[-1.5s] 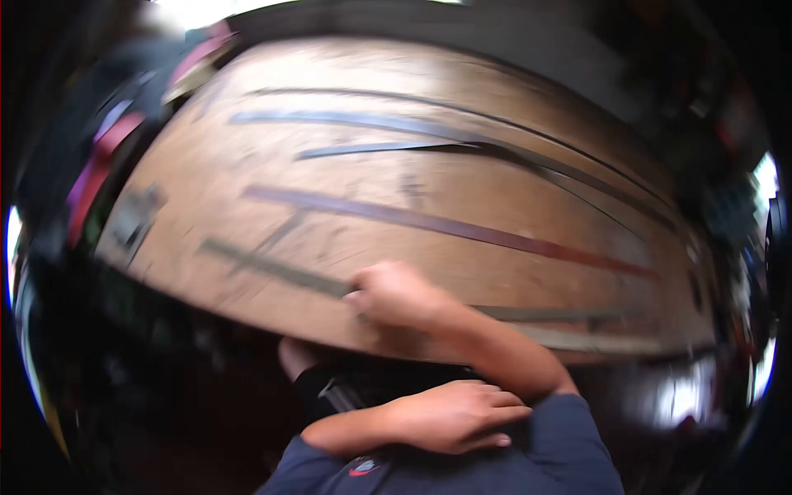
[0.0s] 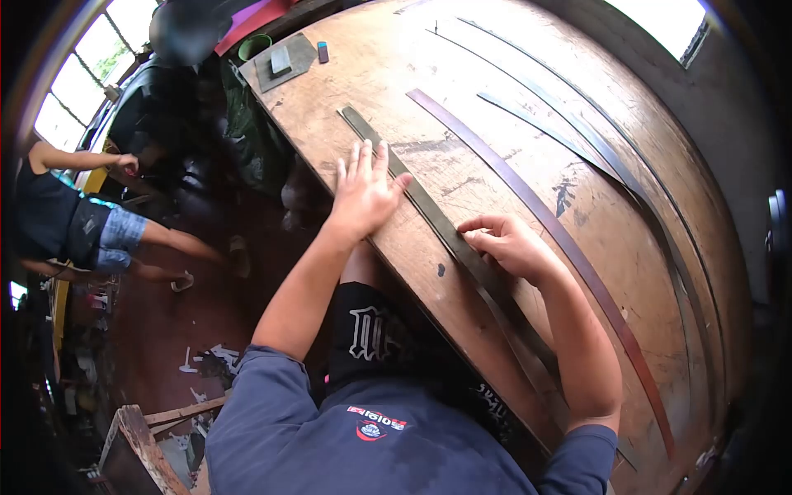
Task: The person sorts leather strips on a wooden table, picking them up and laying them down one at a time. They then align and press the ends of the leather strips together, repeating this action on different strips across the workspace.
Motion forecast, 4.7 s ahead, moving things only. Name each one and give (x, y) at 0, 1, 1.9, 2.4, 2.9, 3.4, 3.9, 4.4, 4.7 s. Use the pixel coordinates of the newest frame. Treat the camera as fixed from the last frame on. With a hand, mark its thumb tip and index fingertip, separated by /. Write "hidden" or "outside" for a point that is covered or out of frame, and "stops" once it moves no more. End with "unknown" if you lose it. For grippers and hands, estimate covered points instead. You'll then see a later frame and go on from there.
olive green leather strip: (460, 250) (441, 204) stops
left hand: (407, 178)/(382, 143) (381, 109)/(361, 92) unknown
right hand: (468, 237)/(459, 235) (449, 208)/(449, 178) (451, 223)/(443, 204) (450, 224)/(444, 205) (449, 225)/(442, 206) (449, 226)/(443, 207) (451, 223)/(443, 205) stops

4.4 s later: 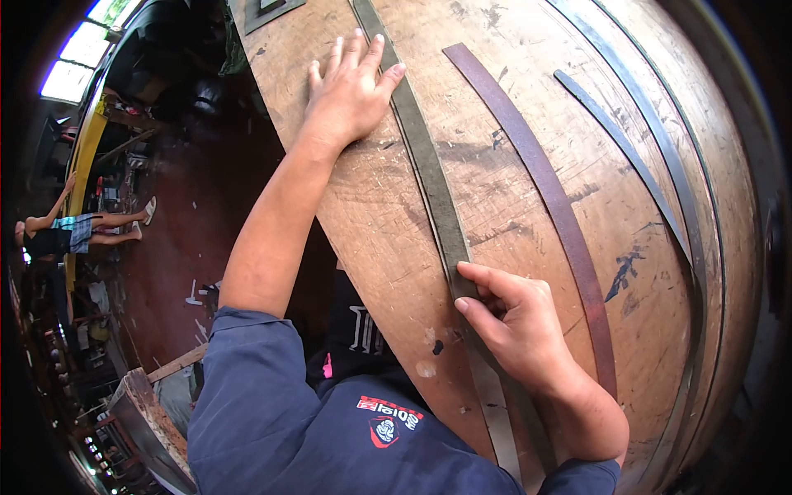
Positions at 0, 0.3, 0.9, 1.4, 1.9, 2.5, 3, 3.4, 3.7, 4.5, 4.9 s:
olive green leather strip: (458, 272) (462, 272) (452, 240) (479, 297) (479, 296) (476, 293) (478, 317) (471, 316) stops
left hand: (398, 69)/(374, 35) (457, 231)/(468, 138) (431, 93)/(396, 43) (428, 92)/(394, 49) (538, 100)/(526, 49) (534, 67)/(525, 7) (432, 52)/(385, 26) (433, 51)/(388, 22) (432, 48)/(388, 20) (425, 57)/(418, 37) (428, 55)/(414, 31)
right hand: (465, 303)/(463, 268) (467, 299)/(466, 267) (454, 261)/(454, 230) (485, 320)/(490, 257) (480, 320)/(483, 266) (480, 316)/(488, 266) (485, 339)/(495, 295) (481, 347)/(481, 299) (483, 343)/(479, 301) stops

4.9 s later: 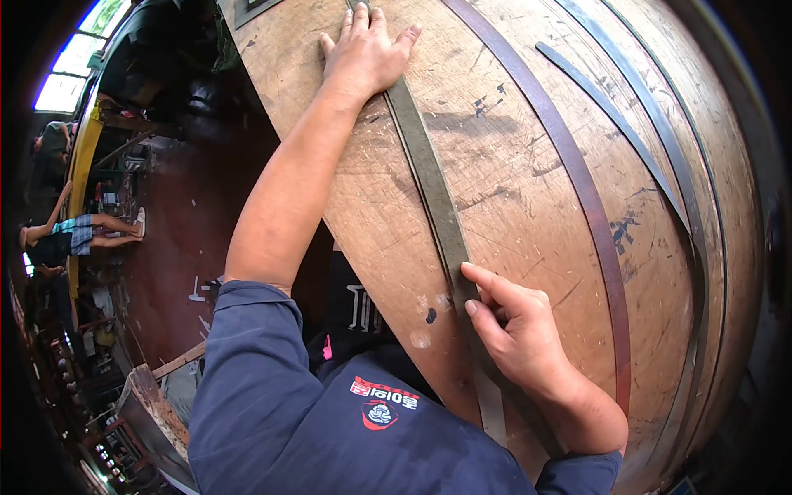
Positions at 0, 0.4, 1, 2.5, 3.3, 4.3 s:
olive green leather strip: (460, 278) (461, 279) (461, 280) (461, 280) (434, 214) (437, 200)
pale beige leather strip: (488, 390) (488, 390) (488, 390) (488, 390) (488, 390) (454, 374)
right hand: (473, 306)/(468, 268) (474, 306)/(468, 268) (473, 305)/(468, 269) (471, 305)/(467, 270) (428, 212)/(435, 175) (430, 224)/(445, 166)

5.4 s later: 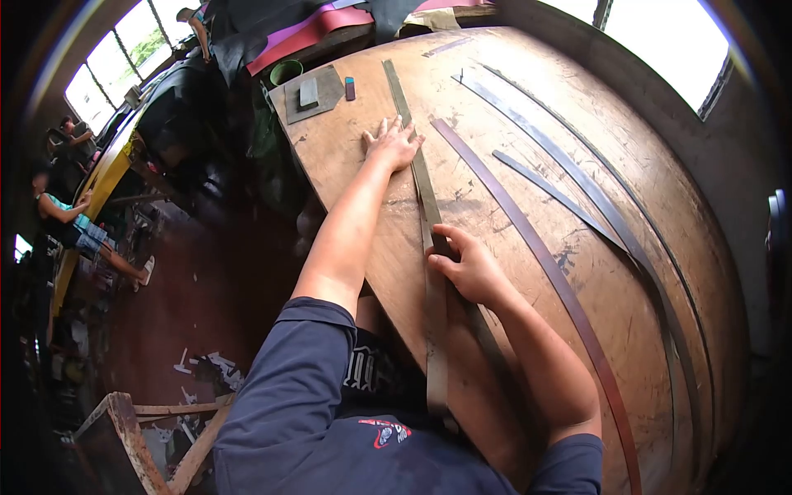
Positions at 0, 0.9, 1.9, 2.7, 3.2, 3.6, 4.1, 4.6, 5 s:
olive green leather strip: (438, 240) (432, 242) (445, 254) (439, 263) (440, 265) (442, 267) (444, 269) (443, 271) (448, 261)
left hand: (423, 139)/(410, 121) (423, 127)/(407, 109) (488, 438)/(514, 414) (497, 445)/(526, 434) unknown
right hand: (431, 260)/(435, 230) (429, 256)/(435, 229) (449, 261)/(450, 243) (445, 265)/(441, 255) unknown

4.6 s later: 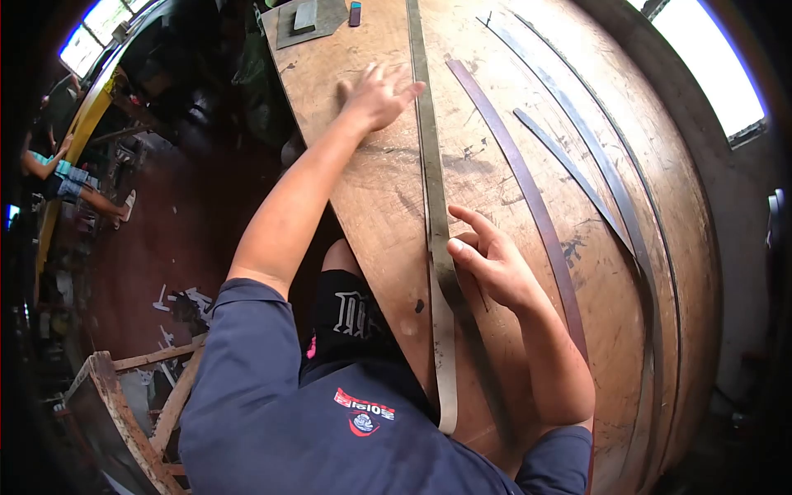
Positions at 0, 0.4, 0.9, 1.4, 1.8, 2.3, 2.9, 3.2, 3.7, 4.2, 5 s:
olive green leather strip: (441, 247) (446, 234) (439, 249) (465, 282) (497, 161) (525, 146) (504, 112) (503, 135) (566, 290) (605, 384) (544, 381)
pale beige leather strip: (441, 309) (441, 309) (441, 309) (441, 309) (432, 275) (458, 329) (474, 375) (525, 362) (509, 377) (547, 460) (547, 460)
left hand: (421, 90)/(401, 68) (434, 94)/(416, 67) (427, 83)/(408, 62) (466, 209)/(493, 147) (503, 167)/(516, 175) (530, 144)/(540, 179) (507, 104)/(515, 138) (503, 116)/(519, 154) (568, 277)/(559, 305) (592, 417)/(616, 398) (476, 317)/(505, 311)
right hand: (449, 244)/(450, 212) (445, 239)/(448, 218) (437, 269)/(441, 241) (457, 326)/(490, 255) (380, 408)/(403, 369) (491, 487)/(505, 472) (480, 487)/(518, 466) outside outside (550, 393)/(562, 384) (626, 455)/(639, 448)

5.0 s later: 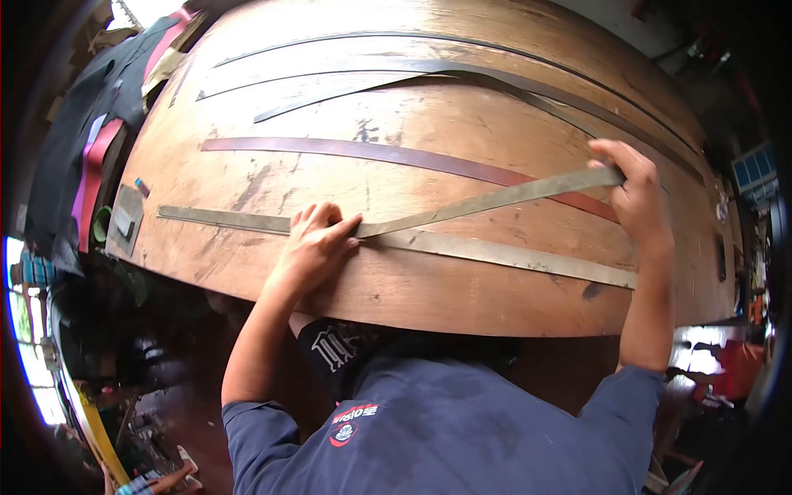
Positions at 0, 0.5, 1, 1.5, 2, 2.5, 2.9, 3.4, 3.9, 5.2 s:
olive green leather strip: (427, 218) (389, 240) (446, 233) (397, 213) (385, 224) (358, 245) (352, 245) (354, 244) (364, 245) (370, 246)
left hand: (350, 246)/(358, 219) (340, 255)/(347, 231) (452, 265)/(455, 207) (404, 237)/(403, 207) (404, 250)/(413, 211) (327, 255)/(334, 234) (325, 254)/(328, 234) (326, 256)/(330, 232) (348, 262)/(353, 235) (347, 260)/(352, 234)
right hand: (597, 165)/(597, 146) (601, 213)/(603, 201) (628, 193)/(634, 177) (577, 228)/(592, 193) (380, 282)/(376, 247) (407, 258)/(409, 243) (414, 257)/(415, 242) stops

